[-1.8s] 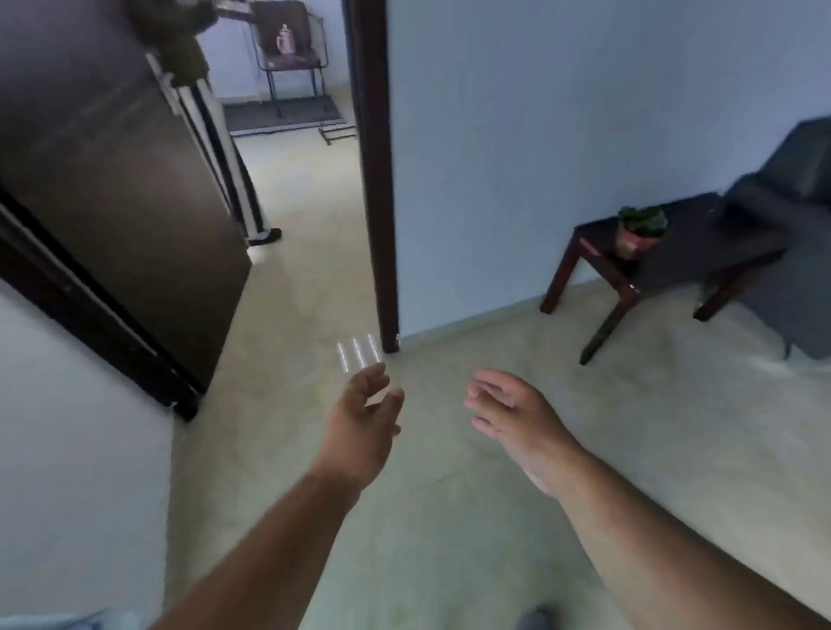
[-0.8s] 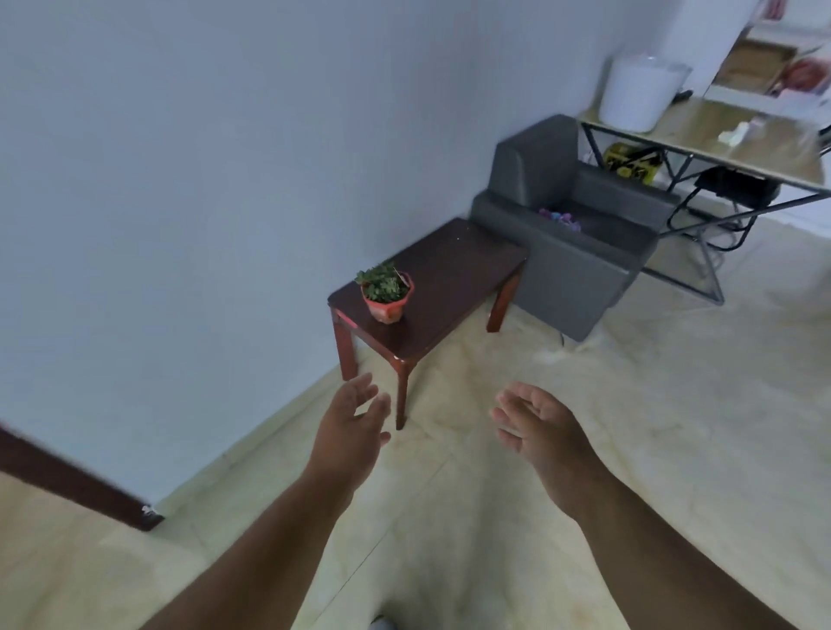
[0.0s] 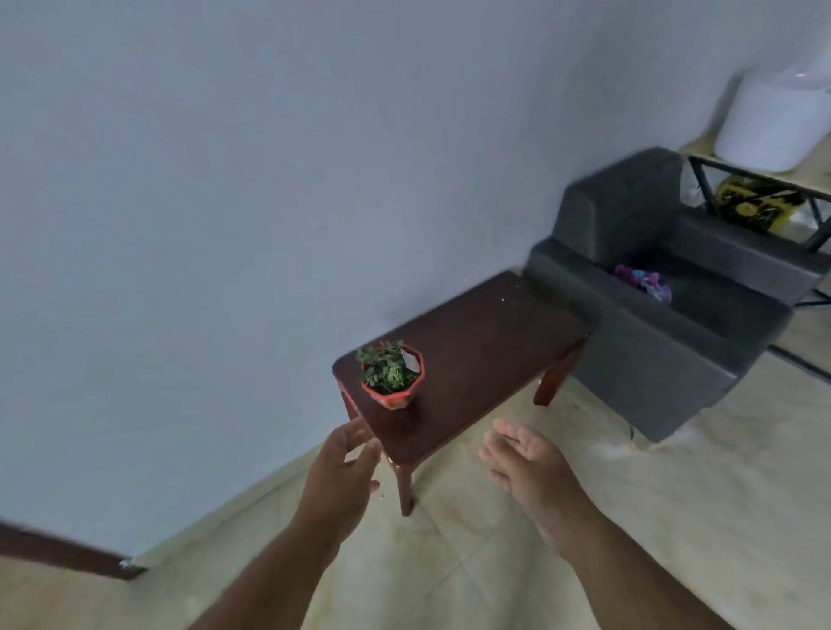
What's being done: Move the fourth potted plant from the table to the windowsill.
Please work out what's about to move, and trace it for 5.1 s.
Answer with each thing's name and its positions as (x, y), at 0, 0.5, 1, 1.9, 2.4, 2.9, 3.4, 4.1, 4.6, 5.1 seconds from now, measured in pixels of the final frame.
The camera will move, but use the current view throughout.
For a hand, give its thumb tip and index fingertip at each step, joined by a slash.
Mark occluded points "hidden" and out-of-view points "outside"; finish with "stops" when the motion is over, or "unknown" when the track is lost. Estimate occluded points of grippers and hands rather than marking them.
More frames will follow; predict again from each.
leafy plant in red octagonal pot: (392, 375) (392, 375) (392, 375) (387, 368) (319, 338) (69, 519) hidden hidden hidden hidden
left hand: (374, 441)/(371, 427) (362, 389)/(350, 381) (366, 378)/(350, 376) (372, 385)/(366, 379) (306, 367)/(295, 361) (55, 604)/(1, 627) unknown
right hand: (489, 436)/(496, 422) (448, 373)/(454, 368) (427, 367)/(437, 365) (410, 374)/(404, 366) (357, 337)/(345, 330) (145, 473)/(124, 471) outside unknown

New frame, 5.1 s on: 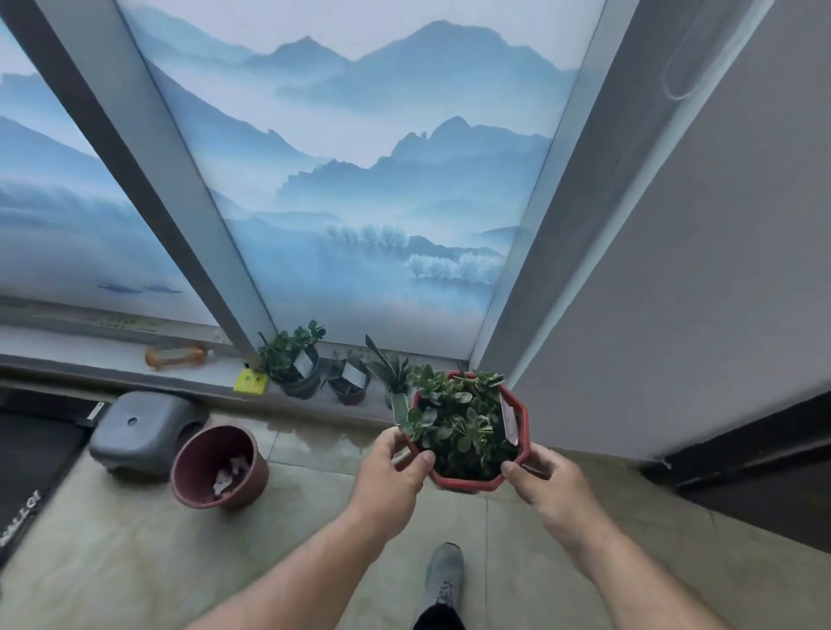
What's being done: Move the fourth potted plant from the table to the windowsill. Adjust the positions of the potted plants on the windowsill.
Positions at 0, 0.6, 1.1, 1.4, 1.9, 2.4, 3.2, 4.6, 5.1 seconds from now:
leafy plant in red octagonal pot: (466, 430) (459, 397) (444, 402) (444, 399) (443, 394) stops
left hand: (428, 453)/(426, 436) (436, 403)/(434, 392) (426, 411)/(426, 402) (424, 409)/(426, 402) (425, 402)/(425, 399) (420, 407)/(413, 396) (272, 416)/(264, 404) (273, 372)/(272, 366) (270, 374)/(268, 370)
right hand: (501, 467)/(496, 451) (475, 414)/(476, 402) (457, 415)/(458, 403) (454, 413)/(456, 402) (453, 409)/(454, 398) (451, 406)/(458, 401) (343, 392)/(348, 385) (315, 367)/(306, 367) (309, 367)/(313, 366)

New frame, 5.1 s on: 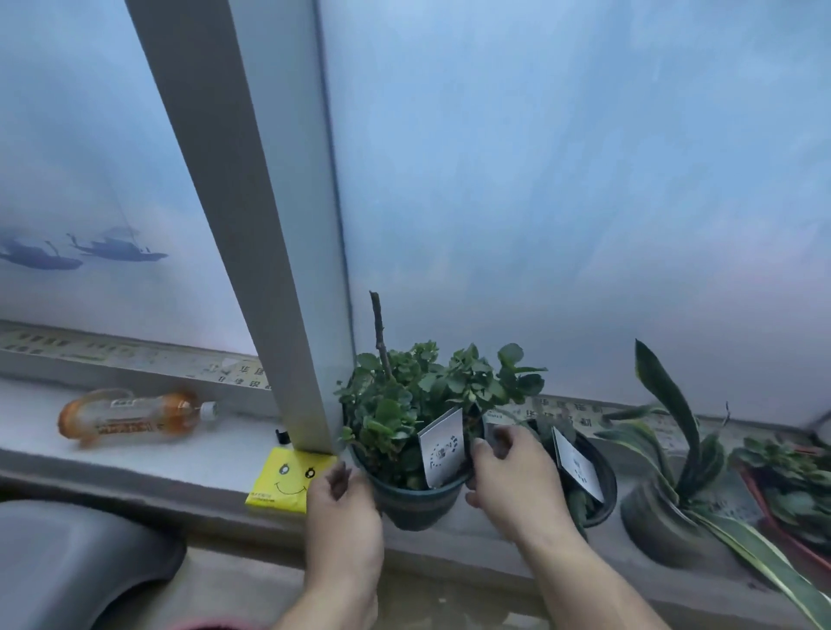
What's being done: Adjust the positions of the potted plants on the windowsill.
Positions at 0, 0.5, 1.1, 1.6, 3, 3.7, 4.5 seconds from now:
small plant in black-rimmed brown pot: (575, 474) (575, 474) (575, 474) (575, 474) (557, 484) (551, 480) (550, 479)
left hand: (359, 460)/(352, 449) (359, 451)/(364, 428) (363, 449)/(360, 418) (361, 452)/(361, 421) (564, 522)/(525, 488) (515, 497)/(516, 491) (623, 498)/(580, 460)
right hand: (472, 440)/(477, 437) (477, 455)/(472, 458) (475, 455)/(463, 466) (477, 455)/(466, 464) (616, 496)/(604, 503) (601, 506)/(598, 511) (679, 495)/(671, 517)

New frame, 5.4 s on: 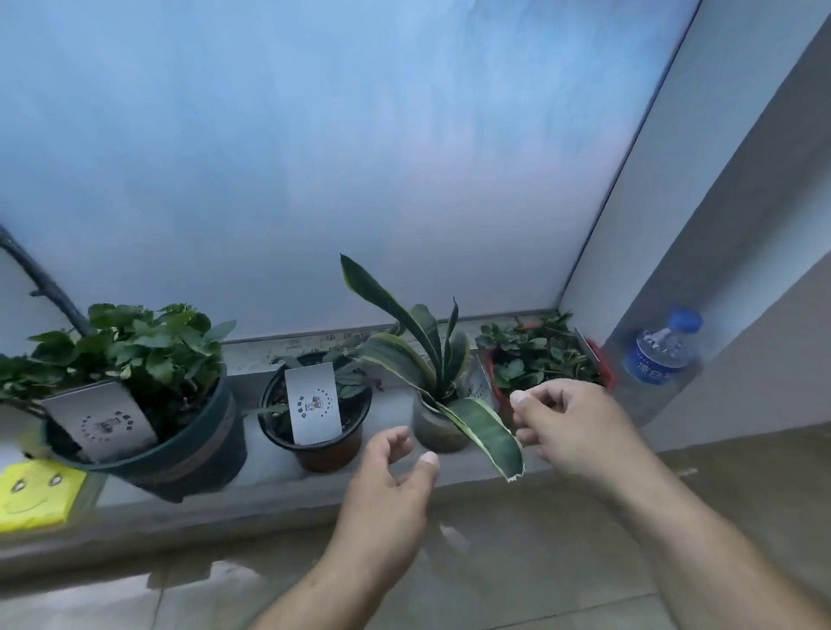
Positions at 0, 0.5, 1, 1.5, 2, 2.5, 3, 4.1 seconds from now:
left hand: (431, 448)/(414, 424) (408, 430)/(402, 409) (437, 396)/(424, 392) (407, 397)/(414, 383) (407, 413)/(416, 402) (436, 436)/(419, 413) (445, 415)/(451, 431) (456, 413)/(439, 413)
right hand: (510, 394)/(511, 424) (506, 395)/(526, 426) (490, 367)/(474, 418) (489, 394)/(490, 412) (488, 386)/(497, 413) (471, 390)/(466, 408) (477, 397)/(462, 418) (472, 419)/(460, 422)

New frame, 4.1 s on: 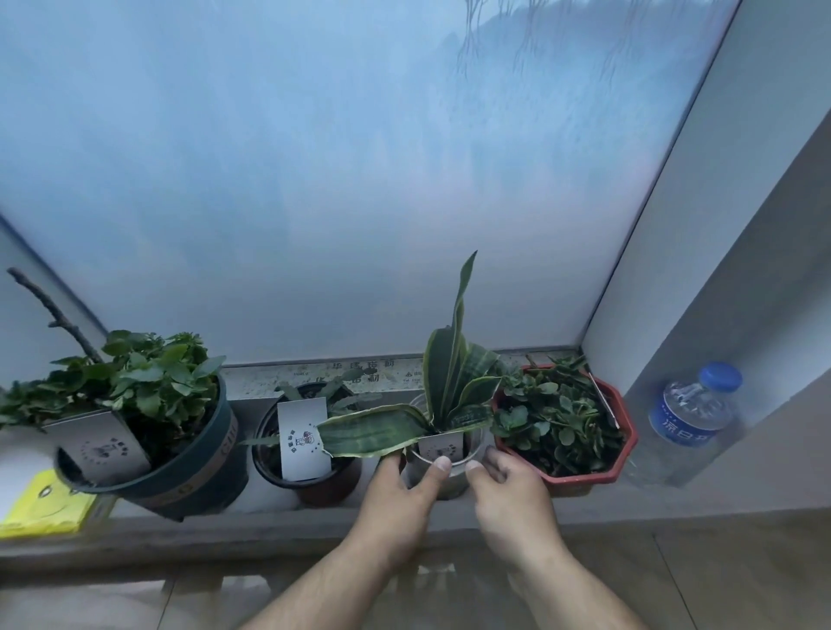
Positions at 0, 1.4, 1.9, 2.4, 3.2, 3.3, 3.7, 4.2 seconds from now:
left hand: (449, 460)/(434, 456) (545, 458)/(531, 452) (519, 450)/(523, 435) (521, 452)/(535, 446) (543, 457)/(530, 442) (541, 455)/(531, 442) (539, 454)/(532, 446) (536, 459)/(510, 420)
right hand: (468, 467)/(455, 469) (627, 436)/(615, 452) (600, 479)/(590, 486) (609, 466)/(601, 469) (618, 448)/(605, 458) (615, 450)/(604, 460) (607, 451)/(601, 451) (631, 395)/(627, 398)

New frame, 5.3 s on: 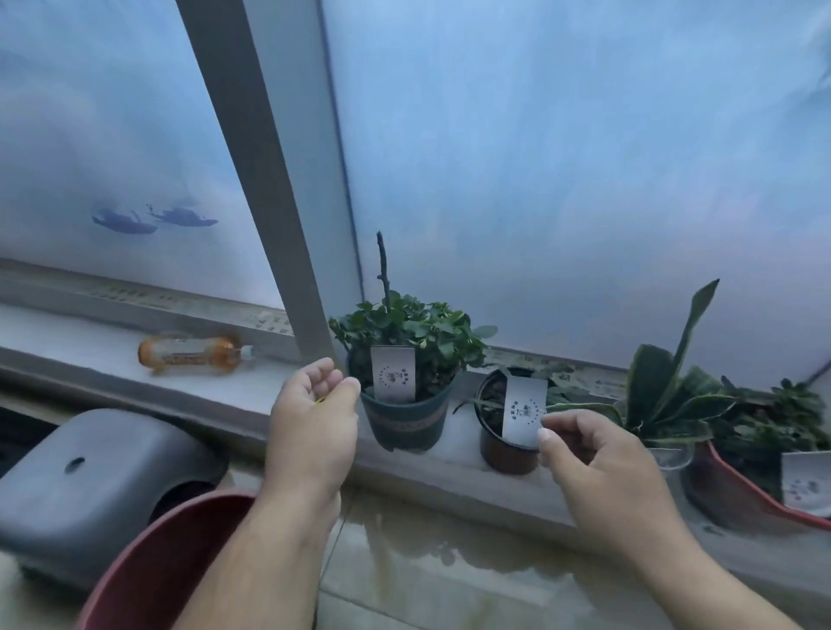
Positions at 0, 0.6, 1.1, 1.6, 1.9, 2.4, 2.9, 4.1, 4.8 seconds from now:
left hand: (356, 378)/(338, 355) (370, 403)/(384, 385) (365, 409)/(369, 366) (366, 385)/(367, 351) (368, 397)/(383, 358) (365, 397)/(387, 364) (362, 391)/(377, 357) (495, 426)/(485, 397) (514, 451)/(518, 408)
right hand: (535, 436)/(534, 436) (435, 397)/(432, 394) (440, 396)/(429, 398) (412, 398)/(410, 371) (403, 399)/(386, 372) (407, 395)/(402, 371) (401, 394)/(388, 382) (552, 391)/(563, 379) (548, 378)/(540, 369)

